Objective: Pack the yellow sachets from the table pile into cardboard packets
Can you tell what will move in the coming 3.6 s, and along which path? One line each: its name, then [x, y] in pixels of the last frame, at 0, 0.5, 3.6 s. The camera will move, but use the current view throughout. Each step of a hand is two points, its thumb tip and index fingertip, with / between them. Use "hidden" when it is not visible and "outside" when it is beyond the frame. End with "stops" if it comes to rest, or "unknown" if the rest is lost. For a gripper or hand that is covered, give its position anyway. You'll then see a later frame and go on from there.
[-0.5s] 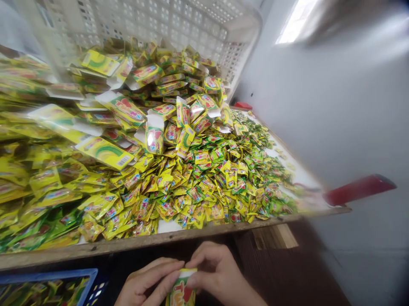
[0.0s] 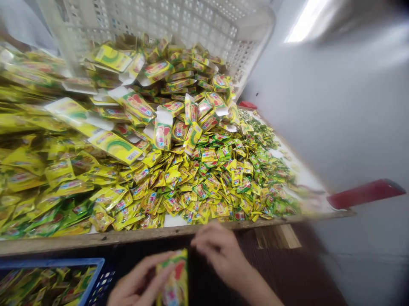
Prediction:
yellow-green cardboard packet with open flap: [116, 146] [116, 146] [150, 176]
right hand: [199, 242]/[193, 245] [204, 198]/[202, 191] [200, 194]/[200, 191]

